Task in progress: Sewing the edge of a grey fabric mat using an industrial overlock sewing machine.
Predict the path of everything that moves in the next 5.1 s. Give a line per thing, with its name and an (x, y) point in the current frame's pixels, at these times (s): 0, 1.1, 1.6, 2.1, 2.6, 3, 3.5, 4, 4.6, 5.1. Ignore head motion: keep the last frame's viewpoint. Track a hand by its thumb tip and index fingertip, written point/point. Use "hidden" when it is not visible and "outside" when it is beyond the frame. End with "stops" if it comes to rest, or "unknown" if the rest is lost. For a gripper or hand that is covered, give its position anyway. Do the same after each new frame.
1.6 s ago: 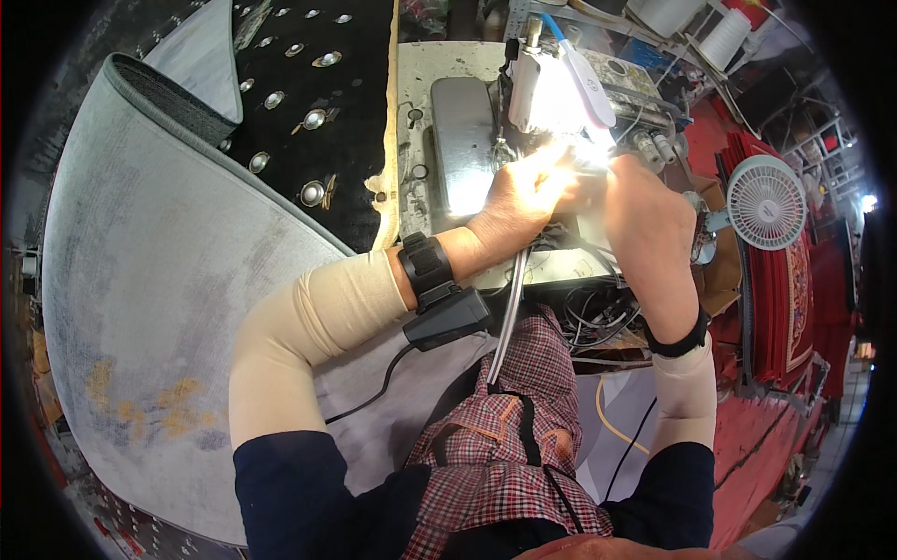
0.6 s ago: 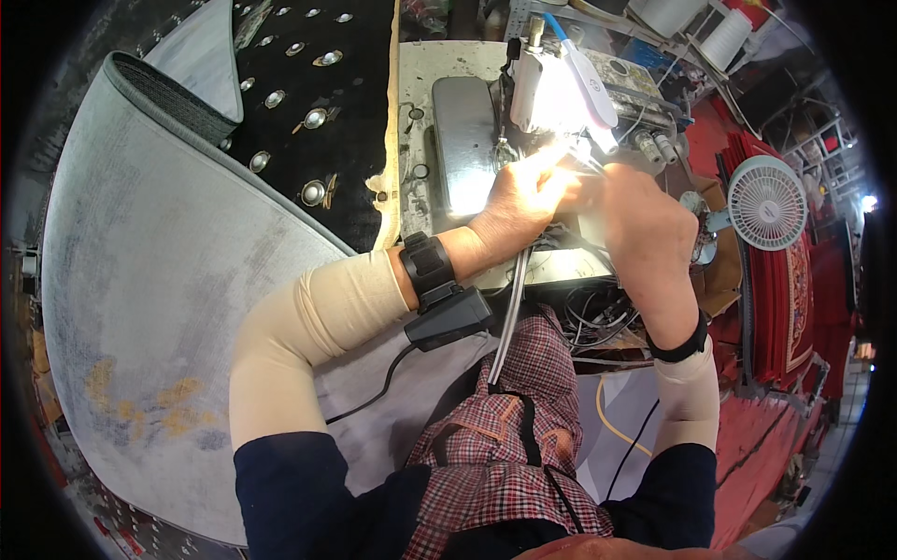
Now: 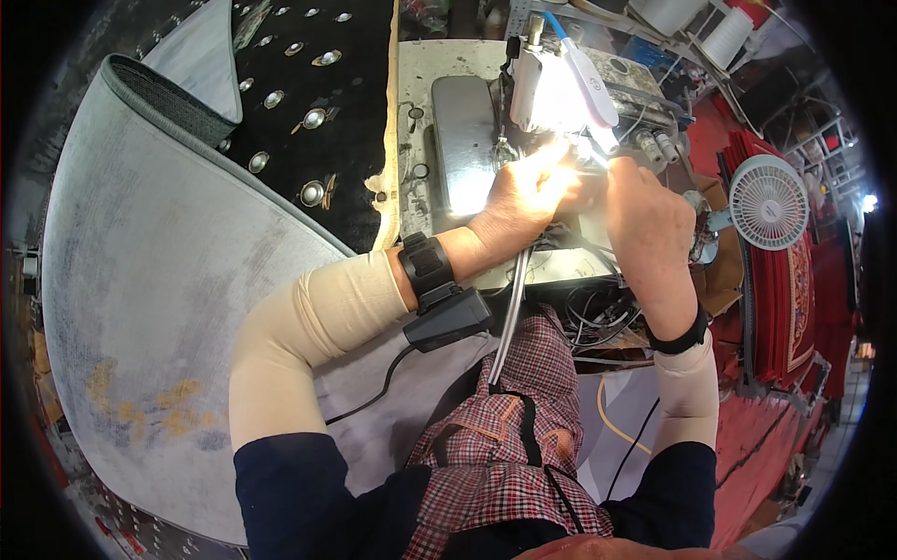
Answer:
metal tweezers: (596, 158) (578, 164) (602, 160) (605, 162) (599, 158) (596, 159) (592, 161) (575, 158) (584, 158) (572, 155)
left hand: (562, 176)/(565, 145) (559, 177)/(568, 149) (562, 176)/(566, 145) (562, 177)/(566, 145) (562, 177)/(565, 145) (547, 161)/(552, 139) (546, 164)/(554, 136) (537, 154)/(541, 140) (526, 149)/(522, 151) (529, 153)/(523, 151)

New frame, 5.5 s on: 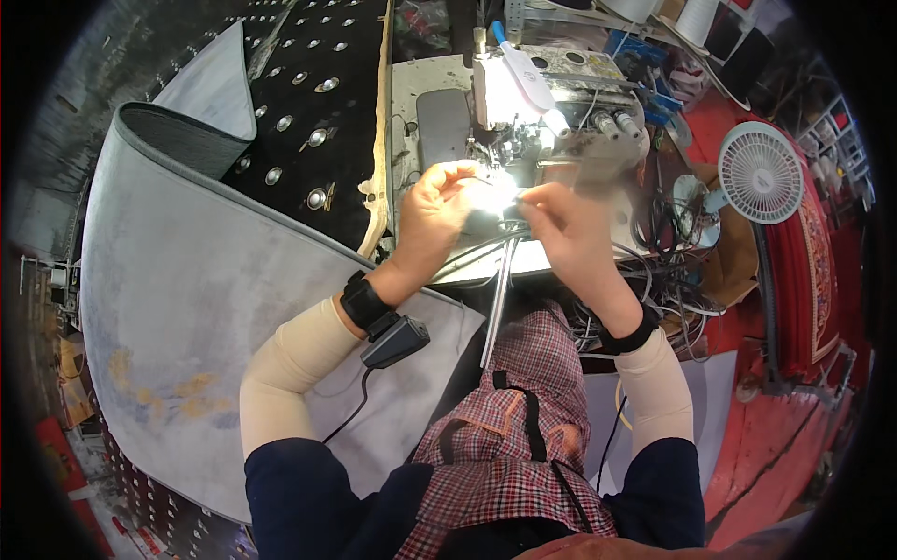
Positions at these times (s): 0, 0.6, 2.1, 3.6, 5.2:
metal tweezers: (540, 174) (541, 198) hidden hidden hidden
large black-handled scissors: (656, 213) (656, 213) (650, 204) (725, 325) (602, 346)
left hand: (481, 187)/(477, 169) (507, 274)/(492, 284) (610, 384)/(638, 361) (638, 356)/(655, 319) (576, 251)/(578, 245)
right hand: (529, 210)/(527, 204) (529, 217)/(534, 209) (648, 224)/(665, 226) (723, 367)/(723, 366) (649, 349)/(577, 378)

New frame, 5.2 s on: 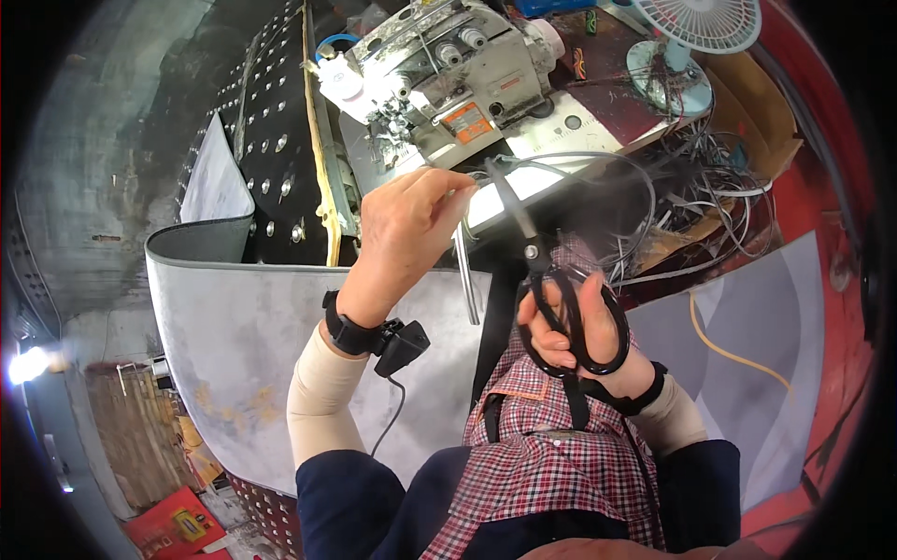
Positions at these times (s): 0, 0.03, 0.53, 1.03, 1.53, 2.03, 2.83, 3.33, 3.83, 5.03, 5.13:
metal tweezers: hidden hidden hidden (549, 97) (445, 258) (468, 226) (440, 194) (438, 142) (436, 133) (436, 142) (434, 143)
large black-handled scissors: (545, 277) (547, 271) (620, 89) (595, 103) stops
left hand: (463, 190)/(459, 185) (461, 190)/(457, 185) (433, 309)/(438, 297) (382, 372)/(395, 347) (383, 192)/(394, 199) (394, 178)/(404, 179) (393, 173)/(406, 155) (420, 158)/(435, 131) (407, 150)/(421, 122) (401, 145)/(411, 121) (399, 144)/(410, 122)
right hand: (603, 266)/(522, 320) (604, 264)/(527, 318) (614, 106)/(639, 112) (578, 120)/(574, 106) (492, 271)/(457, 255) (450, 224)/(445, 207) (419, 188)/(412, 180) (400, 137)/(398, 134) stops

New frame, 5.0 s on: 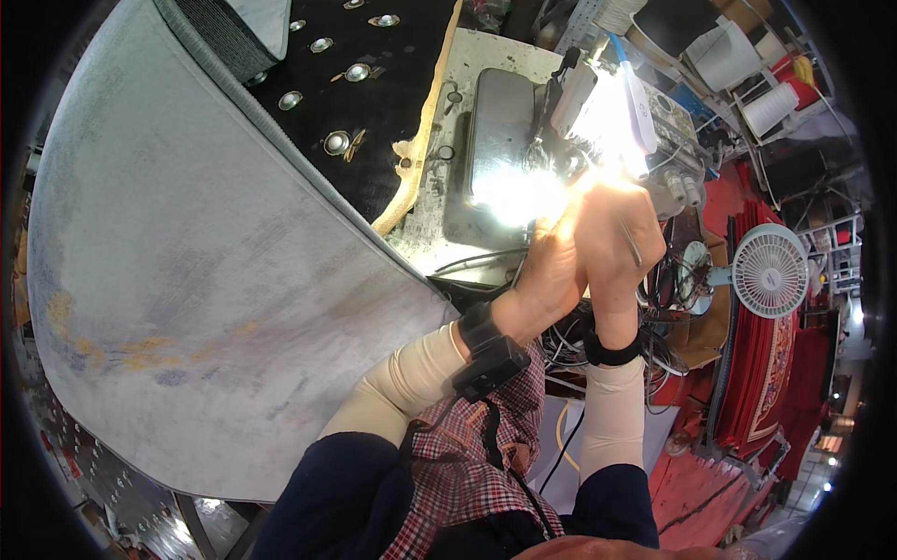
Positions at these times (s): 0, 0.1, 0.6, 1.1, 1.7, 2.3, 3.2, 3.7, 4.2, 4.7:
metal tweezers: (629, 242) (630, 243) (626, 245) (622, 241) (631, 256) (640, 273) (624, 364) (611, 408) (662, 407) (687, 383)
left hand: (580, 195)/(603, 186) (578, 191)/(602, 186) (574, 192)/(599, 188) (574, 190)/(599, 184) (561, 185)/(585, 183) (553, 194)/(558, 170) (541, 346)/(570, 358) (602, 381)/(628, 357) (587, 345)/(625, 310) (575, 322)/(576, 316)
right hand: (598, 190)/(606, 189) (598, 189)/(606, 188) (595, 187)/(601, 184) (592, 185)/(599, 182) (577, 207)/(574, 178) (592, 230)/(594, 226) (597, 325)/(588, 291) (584, 383)/(578, 386) (663, 393)/(641, 387) (695, 351)/(686, 345)

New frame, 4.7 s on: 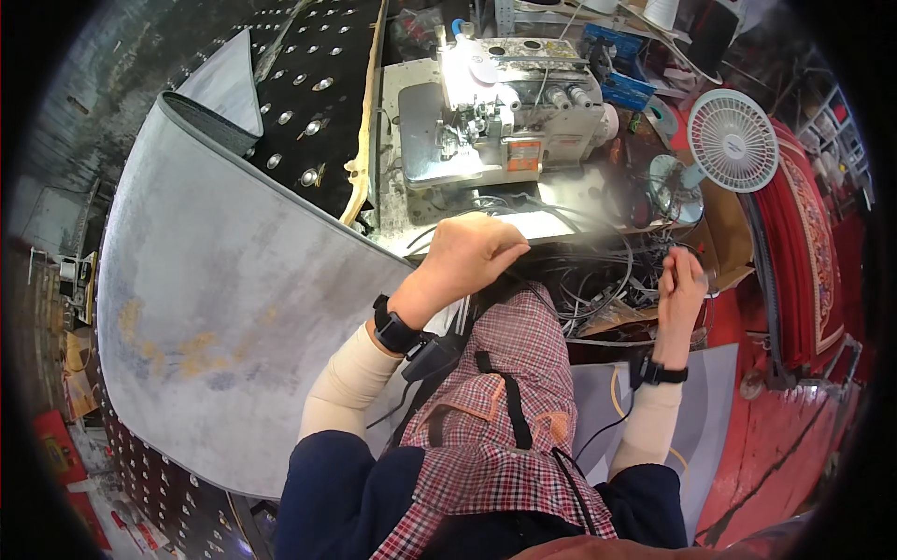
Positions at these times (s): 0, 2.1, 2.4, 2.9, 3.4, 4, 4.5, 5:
metal tweezers: (697, 290) hidden hidden hidden hidden hidden hidden (579, 263)
large black-handled scissors: (631, 188) (594, 265) (587, 256) (591, 257) (538, 292) (594, 257) (633, 185) (630, 186)
left hand: (521, 248)/(519, 243) (537, 242)/(531, 236) (534, 256)/(529, 246) (531, 218)/(530, 230) (500, 180)/(513, 191) (509, 191)/(517, 196) (524, 179)/(531, 188) (524, 170)/(528, 177)
right hand: (692, 254)/(679, 251) (556, 277)/(556, 255) (556, 263)/(561, 255) (565, 254)/(572, 251) (573, 306)/(513, 326) (595, 251)/(570, 268) (641, 164)/(641, 179) (577, 266)/(568, 249)

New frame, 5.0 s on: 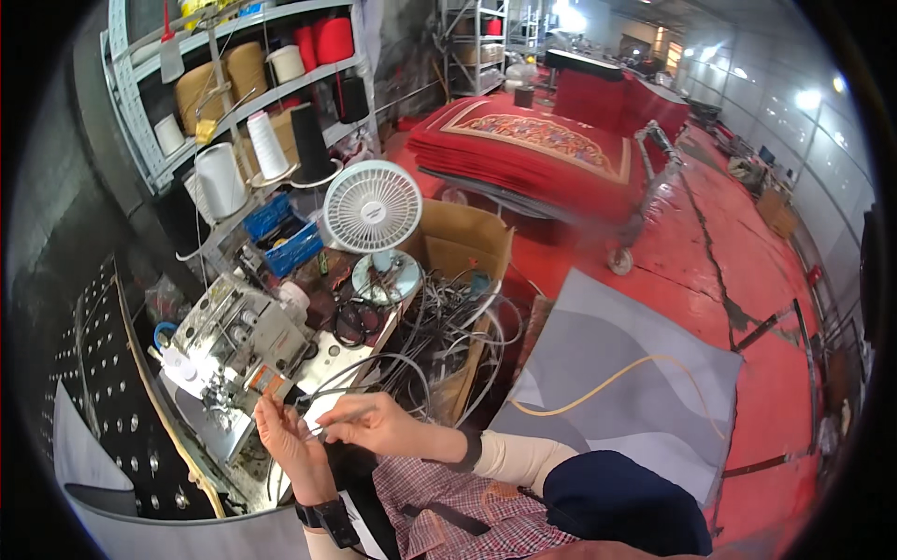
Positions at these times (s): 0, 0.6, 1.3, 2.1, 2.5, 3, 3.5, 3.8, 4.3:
metal tweezers: (334, 424) (326, 446) (312, 452) (302, 454) (276, 428) (262, 410) stops
left hand: (260, 399)/(267, 399) (239, 434)/(249, 443) (239, 462)/(246, 417) (233, 481)/(233, 428) (213, 484)/(202, 446) (199, 397)/(198, 388) (215, 392)/(202, 378) (205, 397)/(191, 387) (210, 408)/(206, 409)
right hand: (332, 429)/(321, 423) (322, 458)/(315, 449) (300, 459)/(297, 449) (290, 458)/(287, 450) (264, 431)/(260, 427) (247, 413)/(250, 407) stops

